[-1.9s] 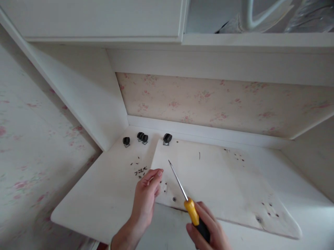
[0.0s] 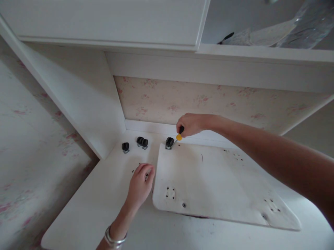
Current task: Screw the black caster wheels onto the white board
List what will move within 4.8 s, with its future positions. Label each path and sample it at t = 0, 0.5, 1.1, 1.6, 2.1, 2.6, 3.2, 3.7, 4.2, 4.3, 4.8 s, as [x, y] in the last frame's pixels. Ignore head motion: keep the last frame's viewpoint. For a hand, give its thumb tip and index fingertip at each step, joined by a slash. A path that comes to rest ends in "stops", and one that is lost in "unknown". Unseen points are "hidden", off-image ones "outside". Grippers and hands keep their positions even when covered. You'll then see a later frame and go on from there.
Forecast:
left hand: [152, 173]/[153, 172] [168, 153]/[168, 149] stops
right hand: [184, 136]/[180, 135] [177, 134]/[175, 133] [171, 129]/[168, 126] [174, 130]/[171, 126] [174, 130]/[173, 126] [172, 132]/[173, 124] [172, 134]/[174, 124] [176, 137]/[172, 124] [175, 133]/[178, 125] [175, 135]/[174, 125] [177, 136]/[176, 126]

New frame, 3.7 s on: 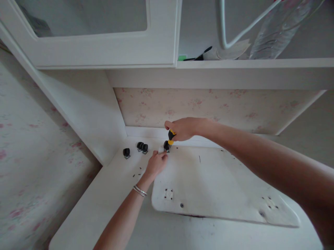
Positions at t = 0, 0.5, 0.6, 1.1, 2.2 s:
right hand: [170, 140]/[167, 128] [168, 137]/[172, 129] [169, 138]/[168, 129] [171, 138]/[170, 129] [163, 140]/[172, 133]

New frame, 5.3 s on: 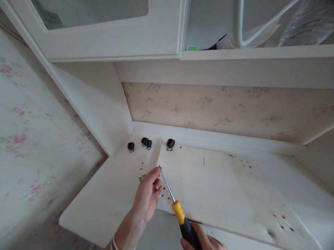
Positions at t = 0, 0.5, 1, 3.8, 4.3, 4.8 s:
yellow and black screwdriver: hidden hidden [168, 197] [164, 135] [165, 135] [167, 134]
small dark screw: [160, 167] [158, 161] [156, 156] [171, 147] stops
left hand: [160, 170]/[158, 172] [162, 174]/[165, 172] [184, 233]/[193, 235] [169, 130]/[162, 120] [170, 131]/[164, 121] [173, 129]/[166, 120]

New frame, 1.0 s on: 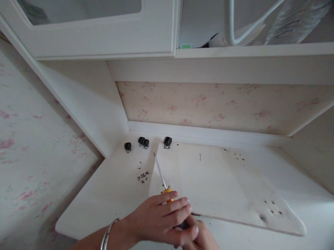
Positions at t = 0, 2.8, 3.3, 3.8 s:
yellow and black screwdriver: [168, 193] [161, 133] [162, 133] [164, 132]
small dark screw: [154, 154] [169, 145] stops
left hand: [185, 226]/[193, 226] [166, 128]/[159, 118] [167, 128]/[160, 119] [170, 127]/[163, 118]

